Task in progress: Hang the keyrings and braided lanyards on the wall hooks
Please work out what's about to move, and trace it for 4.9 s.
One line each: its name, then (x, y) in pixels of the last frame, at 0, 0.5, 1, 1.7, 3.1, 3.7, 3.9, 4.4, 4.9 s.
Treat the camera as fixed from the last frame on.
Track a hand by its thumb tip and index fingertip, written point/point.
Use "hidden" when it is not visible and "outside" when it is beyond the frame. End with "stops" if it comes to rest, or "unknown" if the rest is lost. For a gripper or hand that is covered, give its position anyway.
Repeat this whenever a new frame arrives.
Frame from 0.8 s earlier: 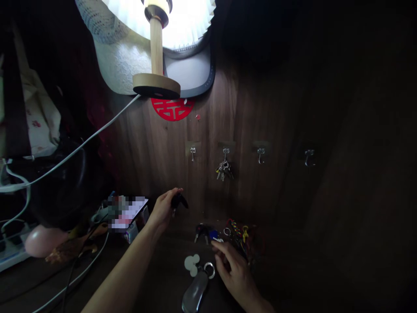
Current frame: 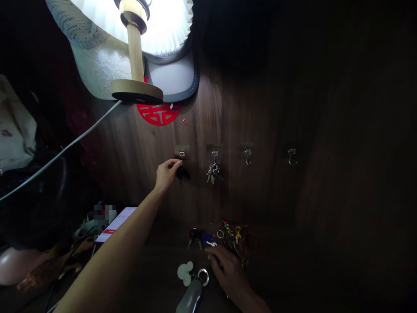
keyring with black keys: (195, 237) (195, 237) (195, 237) (198, 239) (197, 249) (205, 249) (206, 246) (206, 245) (201, 247)
left hand: (181, 162)/(182, 163) (179, 169)/(179, 168) (179, 209)/(180, 208) (194, 244)/(202, 231) (196, 247)/(196, 239) (199, 249)/(203, 247) (199, 249)/(202, 244) (202, 254)/(203, 251) (198, 247)/(196, 252)
right hand: (213, 257)/(204, 253) (214, 256)/(205, 255) (214, 255)/(205, 256) (216, 251)/(209, 253) (204, 262)/(195, 253) (211, 242)/(213, 245) (213, 240)/(216, 245) (216, 238)/(218, 242) (212, 240)/(214, 243)

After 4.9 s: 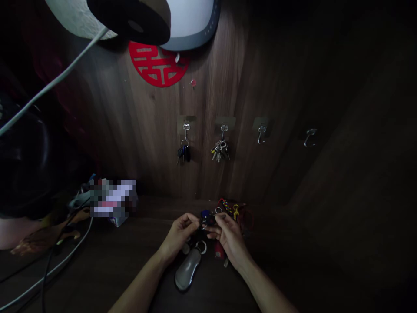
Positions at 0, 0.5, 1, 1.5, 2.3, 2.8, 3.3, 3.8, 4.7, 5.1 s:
keyring with black keys: (204, 223) (197, 220) (187, 197) (182, 155) stops
left hand: (201, 223)/(198, 227) (196, 216)/(191, 219) (189, 190)/(183, 189) (186, 148)/(182, 146) (187, 146)/(183, 145) (186, 170)/(182, 167) (182, 202)/(181, 198) (191, 229)/(192, 224) (197, 253)/(205, 239) (193, 230)/(192, 228)
right hand: (216, 217)/(217, 220) (213, 220)/(212, 221) (217, 217)/(214, 220) (215, 218)/(213, 223) (215, 218)/(213, 224) (215, 219)/(213, 224) (216, 219)/(214, 225) (228, 214)/(226, 216) (210, 229)/(207, 233) (207, 231)/(204, 235)

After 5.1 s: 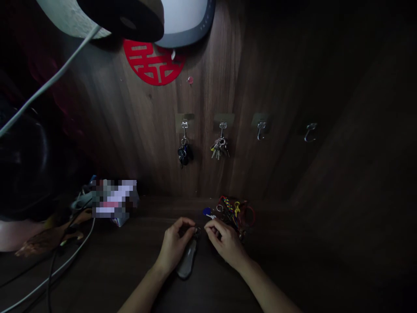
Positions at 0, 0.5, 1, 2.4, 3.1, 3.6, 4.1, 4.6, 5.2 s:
grey car fob with mouse charm: (188, 256) (190, 251) (198, 250) (200, 253) (202, 254) (198, 248) (181, 201) (187, 175) (185, 157)
left hand: (194, 228)/(194, 226) (196, 225)/(189, 227) (202, 232)/(203, 232) (199, 229)/(203, 230) (198, 227)/(202, 226) (196, 222)/(195, 226) (180, 189)/(180, 191) (183, 160)/(182, 162) (183, 136)/(181, 139)
right hand: (208, 229)/(205, 233) (204, 231)/(204, 237) (207, 224)/(205, 228) (206, 226)/(203, 230) (207, 225)/(208, 231) (212, 220)/(209, 226) (214, 219)/(210, 224) (214, 218)/(212, 225) (214, 218)/(212, 226)

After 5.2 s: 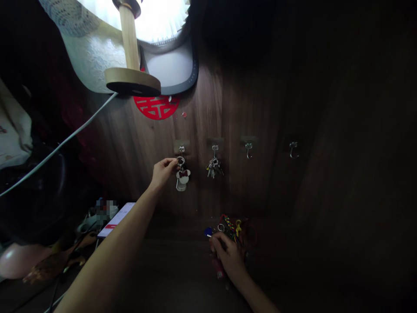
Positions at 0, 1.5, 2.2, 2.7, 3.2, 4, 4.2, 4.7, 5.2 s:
keyring with round blue tag: (209, 232) (209, 232) (216, 228) (221, 225) (249, 242) (254, 245) (252, 242) (260, 232) (299, 186)
left hand: (180, 160)/(178, 162) (204, 228)/(206, 224) (213, 235)/(217, 233) (224, 221)/(219, 220) (255, 236)/(247, 235) (258, 236)/(256, 244) (255, 233)/(253, 242) (253, 232)/(250, 232) (241, 228)/(236, 229)
right hand: (212, 237)/(211, 247) (247, 221)/(242, 225) (248, 244)/(242, 245) (250, 239)/(245, 243) (254, 235)/(252, 239) (257, 231)/(255, 237) (258, 231)/(256, 238) (267, 224)/(266, 229) (302, 176)/(301, 179)

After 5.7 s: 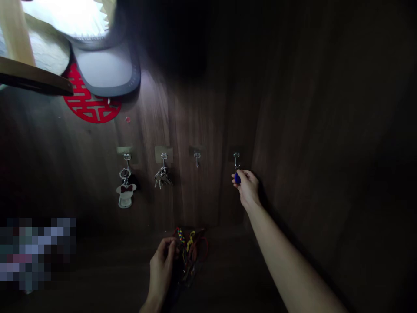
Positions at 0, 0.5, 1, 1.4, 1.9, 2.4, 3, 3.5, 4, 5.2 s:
silver key on red cord loop: (201, 250) (201, 250) (201, 250) (201, 252) (201, 254) (201, 256) (205, 260) (195, 252) (200, 264) (207, 255)
bundle of yellow and brown braided lanyards: (189, 243) (189, 243) (189, 243) (189, 243) (187, 244) (180, 245) (167, 245) (163, 249) stops
left hand: (178, 242)/(177, 244) (177, 242)/(177, 244) (169, 240)/(169, 240) (158, 239)/(158, 237) (191, 268)/(197, 253) (184, 258)/(183, 254) (167, 253)/(168, 244) (200, 276)/(200, 254) (197, 262)/(204, 255) (200, 270)/(197, 250)
right hand: (236, 169)/(238, 172) (233, 190)/(233, 188) (210, 230)/(209, 229) (196, 264)/(185, 251) (204, 259)/(195, 259) (214, 249)/(208, 249) (215, 247)/(213, 251) (200, 249)/(193, 241) (211, 234)/(212, 234) (218, 231)/(218, 226)

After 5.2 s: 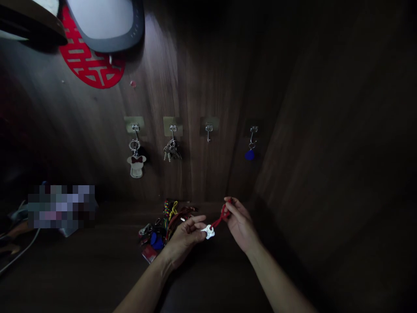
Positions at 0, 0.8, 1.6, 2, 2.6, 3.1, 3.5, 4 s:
silver key on red cord loop: (214, 223) (238, 194) (249, 153) (247, 158) stops
bundle of yellow and brown braided lanyards: (173, 216) (173, 216) (173, 216) (173, 216) (173, 216) (173, 216) (170, 211) (165, 209)
left hand: (207, 235)/(205, 218) (204, 225)/(205, 225) (205, 225)/(206, 226) (205, 225)/(206, 226) (208, 230)/(208, 230) (201, 232)/(206, 232) (187, 225)/(191, 213) (185, 224)/(187, 222)
right hand: (227, 203)/(227, 200) (239, 181)/(239, 180) (256, 135)/(255, 134) (252, 147)/(254, 145) (240, 183)/(242, 177) (212, 213)/(207, 213) (198, 230)/(189, 220) (202, 227)/(200, 231)

